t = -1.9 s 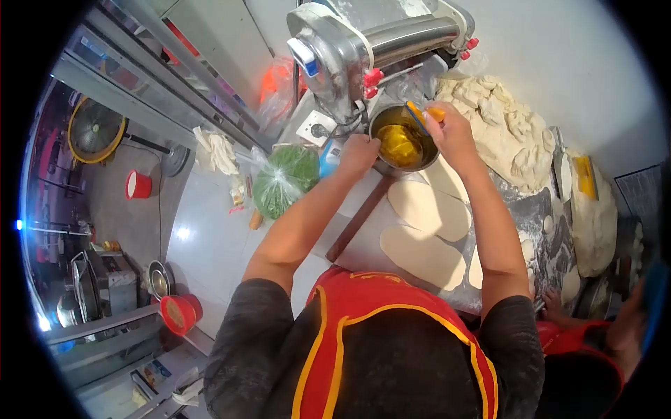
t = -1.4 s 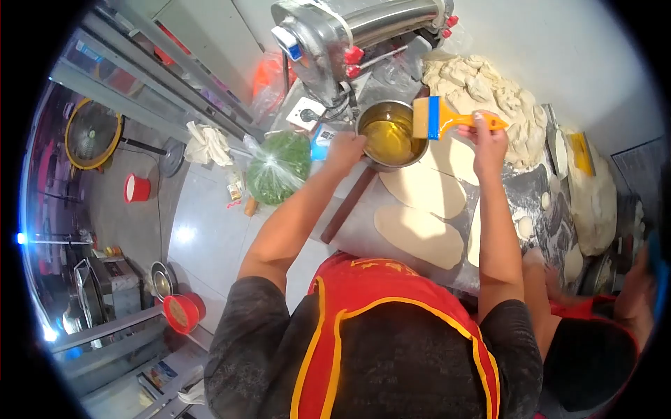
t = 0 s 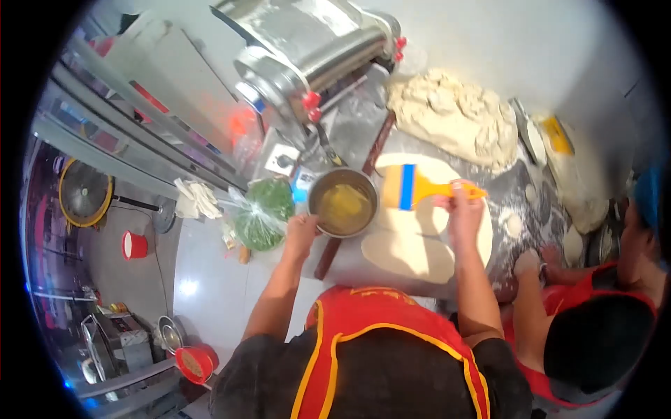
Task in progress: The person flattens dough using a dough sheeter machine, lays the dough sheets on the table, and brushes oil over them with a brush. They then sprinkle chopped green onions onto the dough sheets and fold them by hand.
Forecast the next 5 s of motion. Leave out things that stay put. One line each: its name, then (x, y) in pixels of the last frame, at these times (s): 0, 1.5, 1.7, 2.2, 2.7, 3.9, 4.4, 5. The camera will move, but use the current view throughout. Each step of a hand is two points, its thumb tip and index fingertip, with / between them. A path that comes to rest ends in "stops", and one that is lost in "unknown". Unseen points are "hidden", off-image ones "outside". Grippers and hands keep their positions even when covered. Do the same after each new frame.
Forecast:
steel oil pot: (343, 202) (352, 123) stops
orange-handled pastry brush: (421, 188) (363, 116) stops
long wooden rolling pin: (369, 168) (369, 168) (371, 169) (358, 172) (347, 187) (344, 191) stops
left hand: (317, 215)/(319, 224) (333, 156)/(325, 160) (365, 200)/(354, 184) (350, 195)/(344, 179) (332, 233)/(326, 217) (338, 241)/(337, 229) (326, 246)/(325, 234) (329, 249)/(331, 242)
right hand: (456, 184)/(453, 182) (534, 146)/(540, 148) (538, 160)/(540, 161) (500, 172)/(499, 167) (467, 190)/(467, 184) (472, 235)/(472, 231) (404, 251)/(408, 248) (407, 243)/(407, 234)

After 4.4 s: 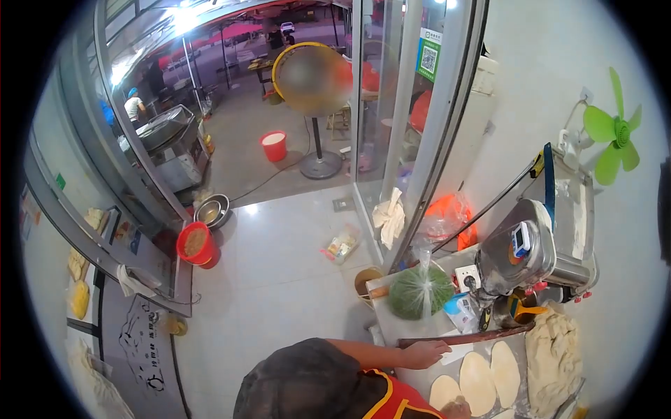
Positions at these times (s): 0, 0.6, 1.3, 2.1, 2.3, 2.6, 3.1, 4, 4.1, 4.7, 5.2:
flat dough piece: (446, 394) (446, 394) (446, 394) (446, 394) (446, 394) (446, 394) (446, 394) (443, 410) (443, 410) (450, 407) (448, 414)
left hand: (440, 358)/(449, 351) (426, 357)/(431, 354) (444, 371)/(452, 367) (441, 372)/(448, 365) (439, 369)/(447, 362) (442, 374)/(449, 367) (449, 379)/(447, 374) (449, 384)/(445, 379) (446, 382)/(443, 378) (461, 401)/(459, 397) (447, 409)/(462, 405)
right hand: (452, 405)/(455, 406) (457, 402)/(462, 398) (496, 405)/(500, 402) (473, 386)/(493, 383) (454, 373)/(473, 364) (475, 407)/(491, 405) (453, 411)/(470, 404) outside outside (445, 412)/(461, 403) outside

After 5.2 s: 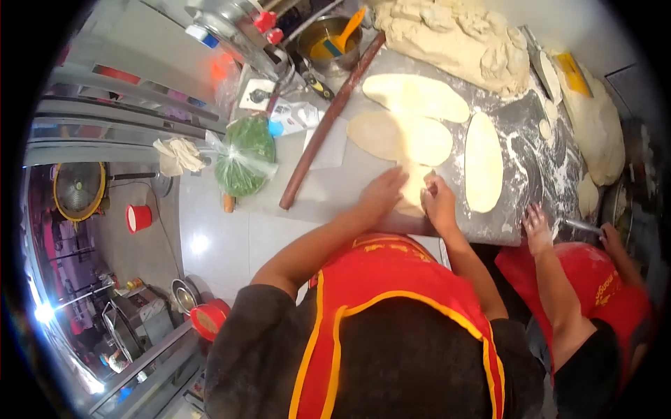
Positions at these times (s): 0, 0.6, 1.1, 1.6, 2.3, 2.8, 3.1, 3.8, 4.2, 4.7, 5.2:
flat dough piece: (483, 161) (483, 161) (483, 161) (483, 161) (483, 161) (483, 161) (483, 161) (483, 161) (483, 161) (480, 171) (476, 174)
left hand: (399, 195)/(405, 177) (359, 138)/(362, 142) (410, 152)/(392, 128) (357, 130)/(347, 122) (399, 130)/(392, 116) (367, 106)/(363, 107) (373, 88)/(372, 92) (419, 89)/(411, 78) (409, 97)/(404, 82) (457, 128)/(459, 120) (476, 209)/(480, 198)
right hand: (426, 192)/(429, 185) (446, 145)/(453, 140) (445, 148)/(452, 137) (443, 140)/(447, 138) (419, 133)/(417, 135) (460, 107)/(466, 100) (442, 93)/(447, 93) (435, 92)/(435, 93) (454, 100)/(455, 96) (497, 140)/(498, 132) (490, 203)/(495, 205)

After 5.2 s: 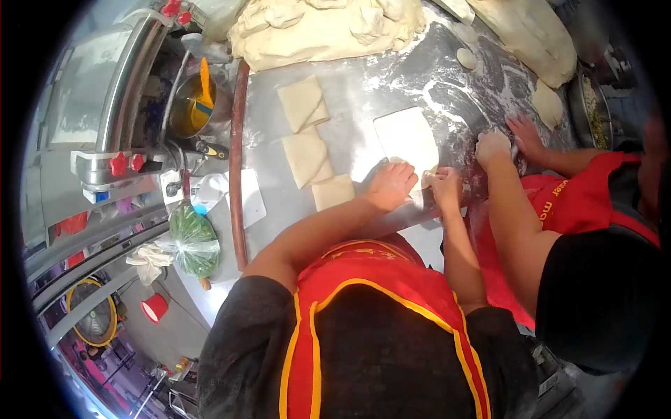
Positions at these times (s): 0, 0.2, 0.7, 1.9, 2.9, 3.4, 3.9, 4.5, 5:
flat dough piece: (303, 104) (303, 104) (303, 104) (387, 79) (331, 100) (287, 82) (76, 101) (93, 100) (94, 96)
flat dough piece: (408, 145) (408, 142) (403, 132) (388, 166) stops
left hand: (411, 194)/(412, 180) (412, 186)/(412, 176) (396, 127)/(386, 113) (362, 83)/(352, 80) (314, 101)/(297, 104) (268, 81)/(253, 70) (80, 104)/(77, 91) (90, 103)/(88, 92) (95, 104)/(93, 90)
right hand: (431, 174)/(438, 172) (430, 160)/(432, 161) (416, 123)/(429, 114) (407, 79)/(407, 68) (351, 94)/(363, 85) (305, 77)/(312, 68) (144, 110)/(148, 85) (155, 80)/(152, 90) (151, 82)/(145, 89)

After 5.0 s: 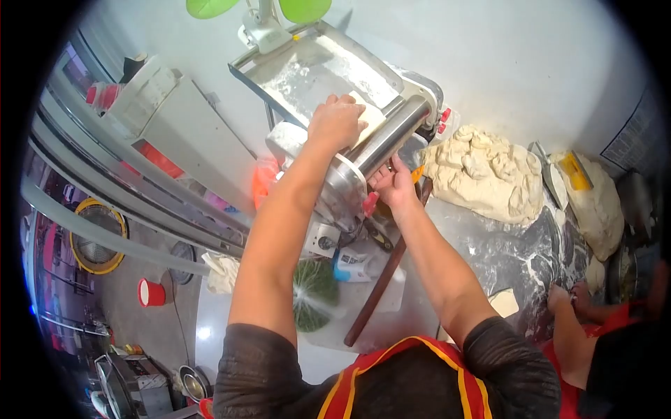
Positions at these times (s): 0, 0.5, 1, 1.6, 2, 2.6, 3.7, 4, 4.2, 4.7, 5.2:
flat dough piece: (366, 116) (369, 119) (392, 171) (400, 181) (409, 187) (432, 196) (477, 233) stops
left hand: (364, 123)/(362, 109) (361, 121)/(366, 115) (362, 126)/(373, 115) (365, 129)/(383, 119) (376, 111)/(376, 94) (380, 163)/(394, 151) (436, 225)/(438, 225) (441, 276)/(436, 273) (452, 282)/(447, 278) (429, 285)/(424, 268) (433, 273)/(425, 265)
right hand: (395, 153)/(381, 151) (397, 151)/(382, 148) (403, 169)/(393, 163) (420, 187)/(412, 179) (433, 203)/(423, 193) (462, 209)/(452, 197) (501, 238)/(505, 231) (457, 276)/(463, 268) (456, 277)/(457, 270) (450, 287)/(456, 288) (448, 273)/(450, 267)

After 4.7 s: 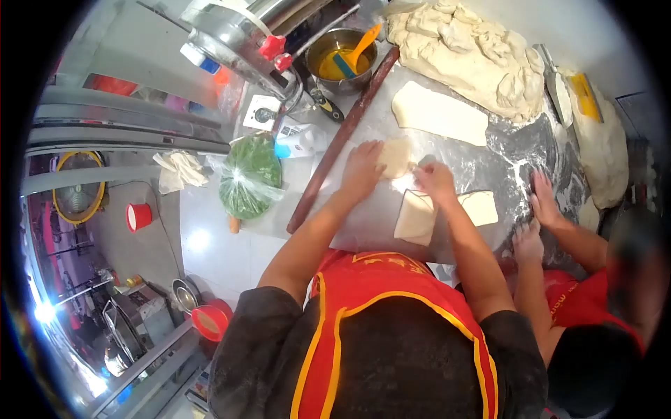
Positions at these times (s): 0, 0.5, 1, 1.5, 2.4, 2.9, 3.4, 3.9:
flat dough piece: (394, 158) (406, 155) outside outside outside outside (331, 21) (340, 29)
left hand: (385, 167)/(379, 144) (388, 151)/(380, 141) outside outside outside outside outside outside
right hand: (411, 172)/(419, 175) (409, 154)/(413, 147) outside (349, 33)/(354, 24) (341, 0)/(322, 1) outside/(323, 1) (347, 26)/(345, 21) (363, 42)/(361, 37)

